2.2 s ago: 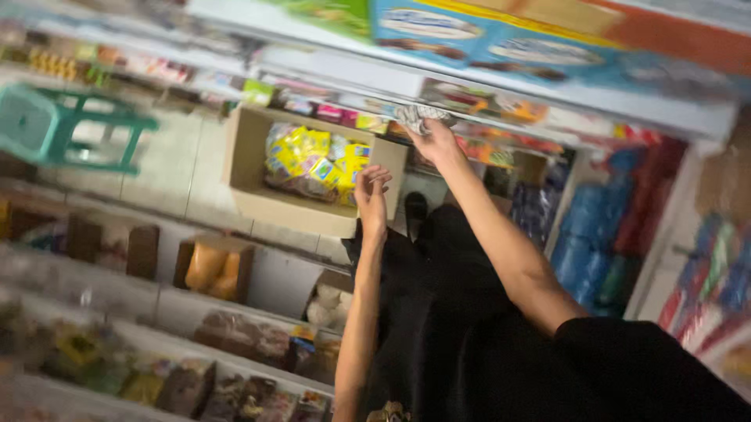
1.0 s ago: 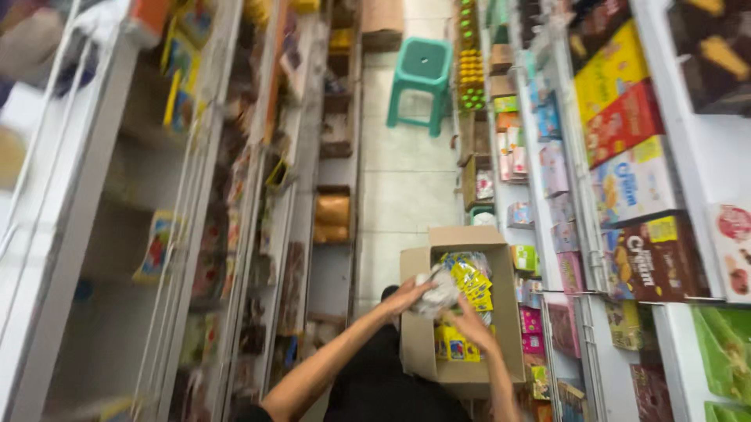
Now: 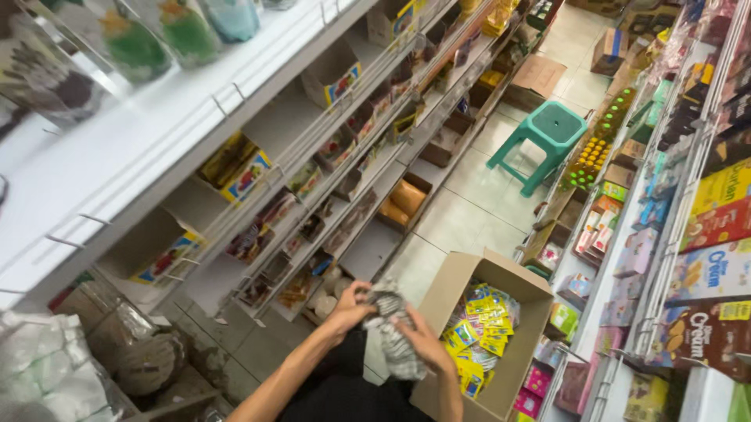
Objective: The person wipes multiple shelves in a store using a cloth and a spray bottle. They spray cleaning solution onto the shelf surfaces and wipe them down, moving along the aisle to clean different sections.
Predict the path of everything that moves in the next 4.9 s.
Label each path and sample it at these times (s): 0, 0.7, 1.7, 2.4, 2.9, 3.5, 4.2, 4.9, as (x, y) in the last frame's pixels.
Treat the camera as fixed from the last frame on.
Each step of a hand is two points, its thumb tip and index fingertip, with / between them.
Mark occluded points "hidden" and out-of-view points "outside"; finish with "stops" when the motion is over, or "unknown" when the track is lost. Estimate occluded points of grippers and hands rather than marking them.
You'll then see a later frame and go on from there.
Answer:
checkered cloth: (392, 332) (400, 278) (697, 153) outside (661, 238) (525, 133) (392, 101) (271, 75)
blue spray bottle: hidden hidden hidden outside outside (673, 87) (475, 100) (239, 230)
left hand: (378, 308)/(374, 288) (388, 273)/(393, 255) (665, 109)/(680, 110) outside outside (669, 82)/(702, 141) (468, 98)/(426, 123) (234, 213)/(187, 198)
right hand: (394, 316)/(403, 300) (407, 268)/(409, 257) (691, 167)/(724, 167) outside (633, 221)/(637, 253) (515, 109)/(516, 132) (411, 80)/(389, 85) (311, 84)/(292, 62)

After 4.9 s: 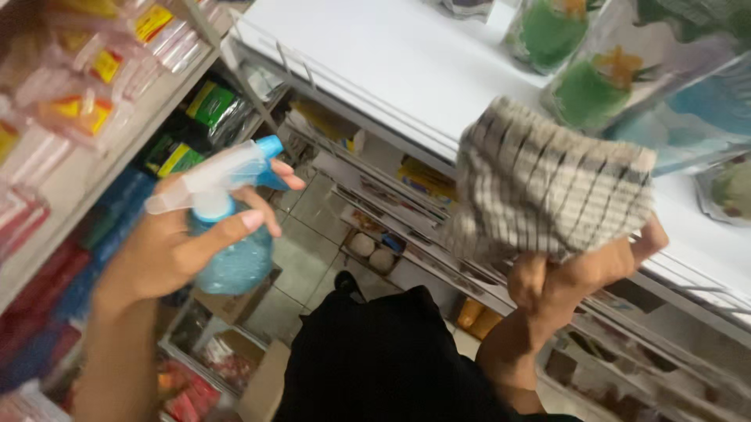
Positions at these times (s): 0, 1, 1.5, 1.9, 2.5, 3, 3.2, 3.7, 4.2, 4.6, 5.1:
checkered cloth: (549, 188) (550, 259) (542, 292) (542, 286) (540, 263) (531, 255) (529, 254) (534, 262) (542, 270) (530, 250) (521, 211)
blue spray bottle: (229, 234) (313, 38) (311, 57) (308, 57) (308, 47) (285, 27) (279, 27) (283, 39) (281, 47) (289, 37) outside
left hand: (264, 217)/(285, 153) (373, 70)/(355, 57) (376, 87)/(391, 77) (372, 84)/(376, 72) (373, 75)/(377, 57) (347, 56)/(332, 32) (334, 57)/(326, 30) (343, 67)/(331, 48) (340, 77)/(369, 62) (340, 71)/(370, 55) outside
right hand: (550, 249)/(583, 216) (544, 227)/(588, 230) (520, 256)/(556, 261) (515, 249)/(547, 252) (524, 239)/(551, 240) (531, 232)/(554, 232) (529, 231)/(550, 232) (526, 233)/(543, 236) (522, 235)/(535, 237) (530, 225)/(540, 227) (595, 225)/(600, 222)

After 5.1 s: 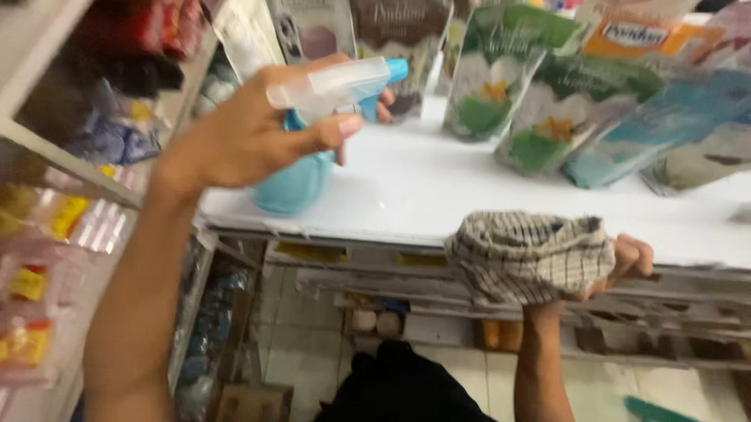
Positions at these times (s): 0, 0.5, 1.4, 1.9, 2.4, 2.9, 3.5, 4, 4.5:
checkered cloth: (530, 256) (513, 257) (596, 178) (390, 221) (419, 231) (509, 274) (666, 285) (418, 254) (588, 257)
blue spray bottle: (298, 162) (326, 120) stops
left hand: (352, 136)/(373, 117) (365, 85)/(347, 20) (337, 213)/(327, 183) (320, 254)/(304, 239) (319, 255)/(310, 233) (315, 255)/(311, 238) (312, 264)/(305, 248) (307, 250)/(307, 237) (314, 261)/(313, 240)
right hand: (600, 247)/(599, 240) (536, 231)/(552, 248) (609, 234)/(613, 211) (326, 228)/(358, 206) (329, 231)/(355, 226) (429, 221)/(440, 234) (640, 253)/(637, 258) (328, 251)/(354, 241) (582, 249)/(590, 245)

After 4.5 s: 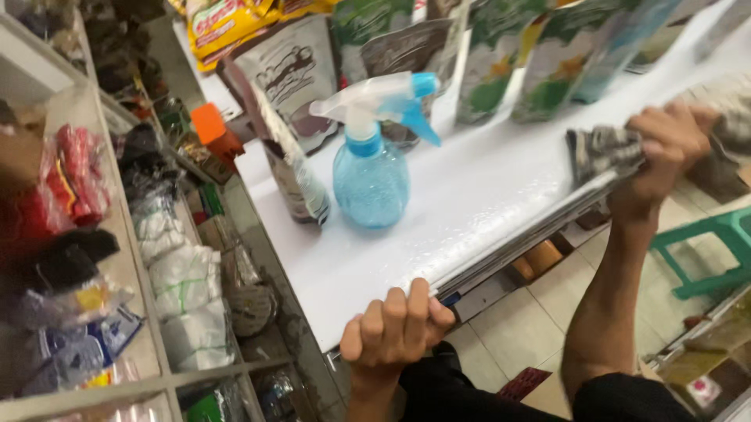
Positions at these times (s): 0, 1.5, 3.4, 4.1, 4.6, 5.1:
checkered cloth: (634, 147) (517, 211) (640, 154) (617, 155) (596, 165) (503, 207)
left hand: (429, 302)/(411, 285) (427, 310)/(394, 304) (383, 287)/(345, 278) unknown
right hand: (634, 142)/(620, 139) (478, 261)/(463, 255) (633, 176)/(626, 151) (596, 183)/(596, 185) (576, 193)/(576, 190) (480, 271)/(499, 257)

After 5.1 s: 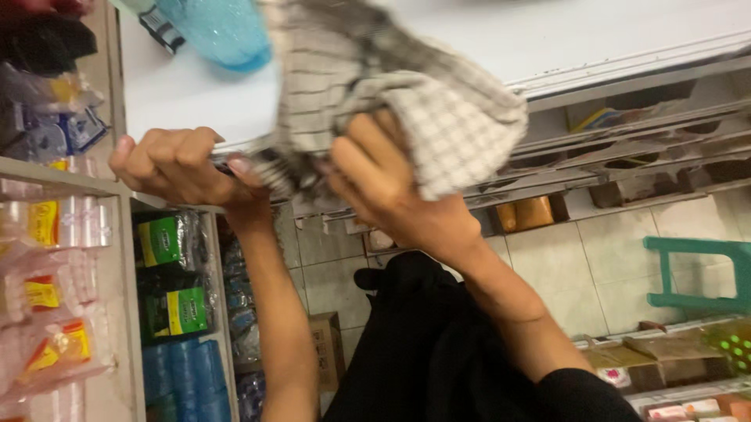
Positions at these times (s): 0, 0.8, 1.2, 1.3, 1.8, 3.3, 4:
checkered cloth: (381, 100) (383, 114) (660, 58) (656, 69) (547, 92) (636, 39) (285, 131)
left hand: (253, 157)/(215, 147) (253, 153)/(217, 141) (230, 161)/(221, 143) (235, 168)/(224, 149) (244, 172)/(228, 155) (244, 144)/(241, 132) (212, 217)/(174, 195)
right hand: (329, 167)/(348, 157) (380, 98)/(408, 90) (723, 6)/(707, 40) (733, 20)/(718, 62) (549, 72)/(545, 38) outside/(654, 30) (252, 116)/(279, 124)

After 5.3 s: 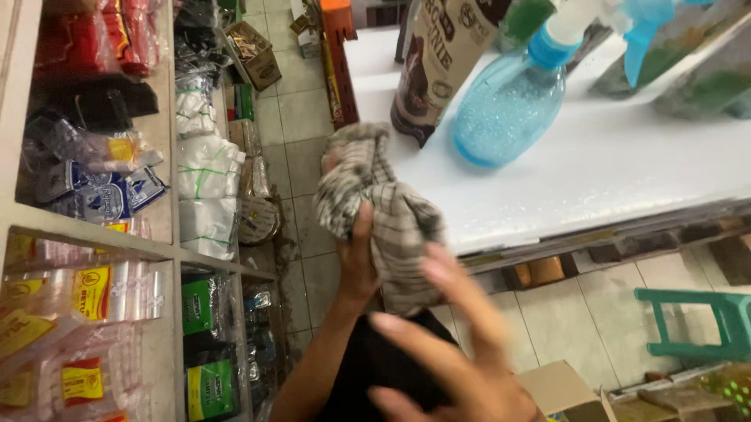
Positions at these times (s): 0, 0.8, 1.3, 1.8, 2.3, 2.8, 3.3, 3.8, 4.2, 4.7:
checkered cloth: (378, 213) (368, 260) (375, 246) (361, 189) (430, 327) (341, 96) (362, 125) (385, 205) (405, 255) (409, 267)
left hand: (350, 227)/(324, 157) (393, 274)/(374, 223) (405, 222)/(378, 162) (384, 200)/(348, 134) (442, 329)/(419, 285) (331, 96)/(313, 69) (375, 153)/(366, 128) (384, 225)/(380, 175) (382, 283)/(418, 219) (420, 276)/(449, 222)
right hand: (364, 362)/(380, 293) (465, 252)/(480, 239) (483, 232)/(496, 248) (484, 245)/(496, 264) (480, 251)/(491, 258) (472, 247)/(484, 245) (473, 232)/(481, 234) (471, 229)/(480, 229) (473, 229)/(480, 225) (463, 263)/(477, 223)

